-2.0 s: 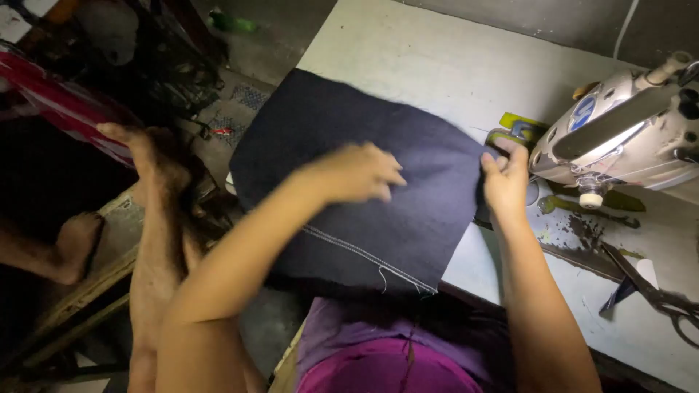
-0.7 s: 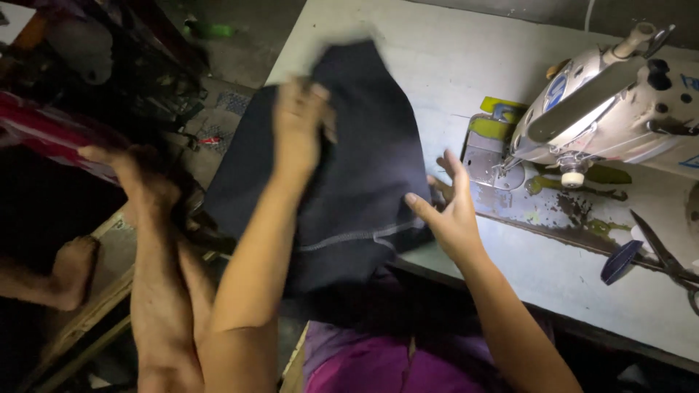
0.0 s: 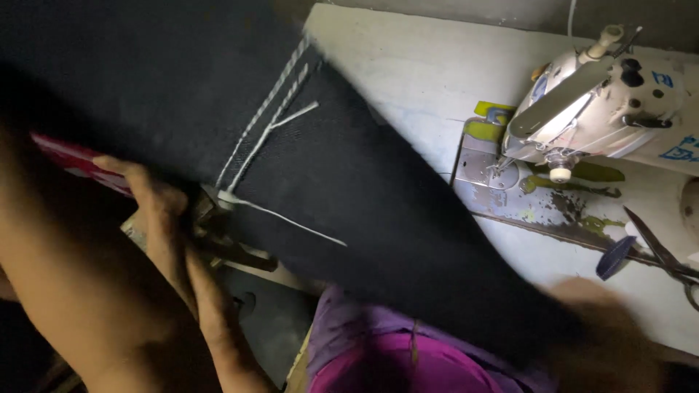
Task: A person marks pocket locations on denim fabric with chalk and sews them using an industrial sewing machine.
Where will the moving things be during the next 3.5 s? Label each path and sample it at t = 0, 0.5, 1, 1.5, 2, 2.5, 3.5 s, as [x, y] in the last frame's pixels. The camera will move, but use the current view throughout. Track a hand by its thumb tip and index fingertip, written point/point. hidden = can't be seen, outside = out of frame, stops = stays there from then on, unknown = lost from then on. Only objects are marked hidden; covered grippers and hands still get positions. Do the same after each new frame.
dark denim fabric panel: [284, 153] [389, 218] [390, 223] [389, 228] [391, 224] [385, 199] [384, 205]
right hand: [495, 324]/[505, 307] [539, 259]/[576, 230] [555, 317]/[539, 310] [533, 196]/[538, 186] [528, 200]/[519, 187] [535, 180]/[530, 174] [533, 188]/[512, 175]

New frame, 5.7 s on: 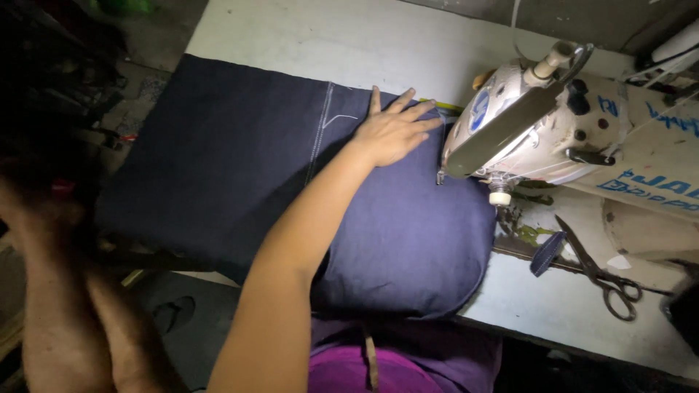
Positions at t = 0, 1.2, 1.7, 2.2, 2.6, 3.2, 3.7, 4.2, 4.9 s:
dark denim fabric panel: [311, 186] [299, 213] [309, 224] [299, 213] stops
tan measuring tape: hidden hidden hidden hidden outside [431, 335] [439, 251] [405, 258] [409, 239]
left hand: [424, 135]/[440, 122] [242, 191]/[234, 161] [244, 200]/[236, 172] [276, 210]/[290, 198] outside/[517, 377] [418, 322]/[395, 311] [407, 215]/[405, 206] [405, 193]/[412, 198] [421, 234]/[417, 186]
right hand: [676, 382]/[663, 359] [446, 379]/[420, 365] [421, 291]/[422, 260] outside outside [476, 372]/[474, 329] [470, 293]/[465, 286] [406, 337]/[399, 302] [406, 316]/[402, 282]

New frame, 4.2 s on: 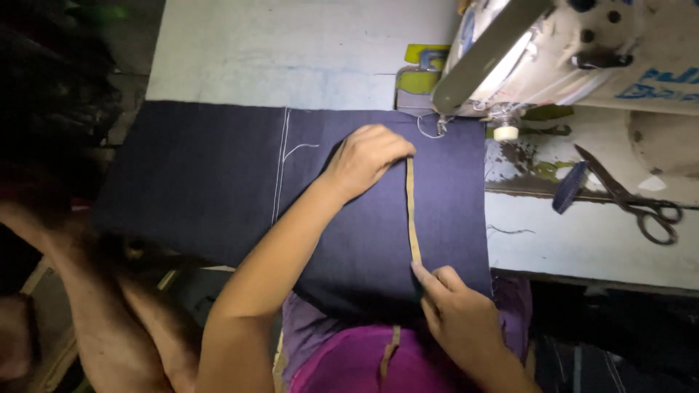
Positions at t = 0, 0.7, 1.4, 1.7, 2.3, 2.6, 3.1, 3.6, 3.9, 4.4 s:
tan measuring tape: [413, 218] [415, 199] [415, 171] [415, 171] [415, 185] [419, 197] stops
white tailor's chalk: [652, 183] [652, 183] [652, 183] [652, 183] [652, 183] [652, 183] [652, 183] [602, 180] [427, 194] [415, 191]
left hand: [403, 150]/[411, 154] [426, 192]/[416, 141] [419, 156]/[413, 111] [413, 142]/[415, 109] [426, 174]/[419, 110] [425, 183]/[425, 116] [423, 185]/[420, 110] stops
right hand: [426, 298]/[414, 264] [424, 277]/[415, 244] [425, 246]/[418, 212] [422, 245]/[415, 209] [413, 263]/[407, 229] [419, 265]/[416, 238] [640, 182]/[659, 181] [586, 188]/[584, 202] [434, 198]/[430, 190] [424, 194]/[418, 190]

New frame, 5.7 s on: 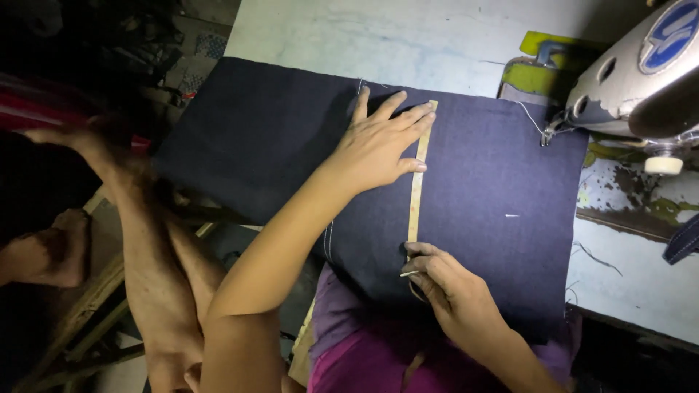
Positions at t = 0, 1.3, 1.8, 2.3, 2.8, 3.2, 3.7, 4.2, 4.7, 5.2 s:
tan measuring tape: [416, 196] [406, 203] [406, 201] [444, 209] [453, 199] [452, 205] [452, 207] [451, 218] [346, 249] [369, 222]
white tailor's chalk: [410, 273] [409, 198] [448, 207] [517, 235] [508, 233] [475, 208] [460, 203] [579, 238] [501, 230] [414, 277]
left hand: [425, 167]/[433, 113] [413, 187]/[429, 104] [412, 188]/[430, 105] [466, 188]/[472, 120] [468, 166]/[476, 109] [459, 196]/[476, 109] [459, 197]/[476, 109] [464, 190]/[474, 162] [325, 212]/[314, 163] [366, 205]/[369, 183]
right hand: [418, 279]/[406, 275] [418, 203]/[412, 194] [456, 220]/[450, 206] [526, 242]/[526, 229] [516, 242]/[511, 230] [482, 218]/[481, 207] [478, 211]/[467, 204] [584, 242]/[593, 223] [514, 241]/[511, 230] [425, 278]/[417, 271]

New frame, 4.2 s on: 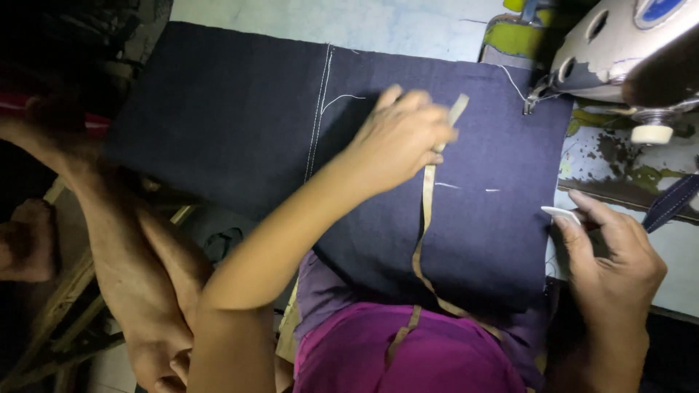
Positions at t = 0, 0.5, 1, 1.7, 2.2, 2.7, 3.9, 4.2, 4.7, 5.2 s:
tan measuring tape: [428, 196] [316, 235] [337, 207] [372, 180] [379, 173] [373, 174] [375, 180] [375, 179] [356, 207] [305, 213]
white tailor's chalk: [559, 213] [477, 213] [381, 266] [359, 270] [360, 258] [348, 257] [362, 181] [365, 181] [434, 194] [355, 181]
left hand: [441, 165]/[451, 135] [292, 197]/[274, 142] [334, 188]/[335, 164] [358, 126]/[383, 114] [386, 138]/[394, 94] [384, 135]/[393, 90] [379, 162]/[391, 89] [379, 163]/[391, 89] [334, 149]/[340, 144] [279, 152]/[284, 136]
right hand: [565, 217]/[575, 197] [492, 220]/[490, 208] [400, 262]/[392, 255] [379, 264]/[368, 260] [376, 257]/[366, 254] [363, 257]/[354, 252] [383, 182]/[383, 176] [397, 186]/[382, 177] [446, 202]/[446, 189] [377, 181]/[379, 180]

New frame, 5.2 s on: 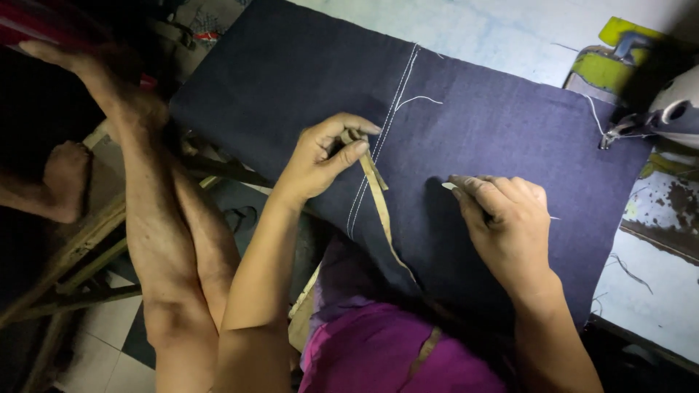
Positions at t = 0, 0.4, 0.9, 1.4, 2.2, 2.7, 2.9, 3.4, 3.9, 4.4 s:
dark denim fabric panel: [404, 153] [404, 153] [404, 153] [404, 153] [404, 153] [411, 149] [422, 112] [428, 119] [426, 122] [433, 127]
tan measuring tape: [381, 207] [376, 205] [378, 201] [376, 196] [375, 193] [401, 216] [422, 193] [420, 200] [424, 208] [448, 202]
white tailor's chalk: [449, 186] [440, 183] [463, 186] [527, 207] [668, 258] outside outside outside outside outside
left hand: [370, 142]/[377, 127] [370, 143]/[378, 126] [372, 142]/[380, 116] [373, 141]/[371, 99] [356, 124]/[370, 97] [442, 106]/[446, 68] [475, 57]/[485, 21] [486, 67]/[497, 28] [473, 61]/[488, 34] [469, 94]/[490, 95]
right hand: [457, 189]/[460, 188] [450, 188]/[452, 185] [472, 191]/[470, 188] [530, 216]/[529, 207] [674, 267]/[681, 251] outside unknown

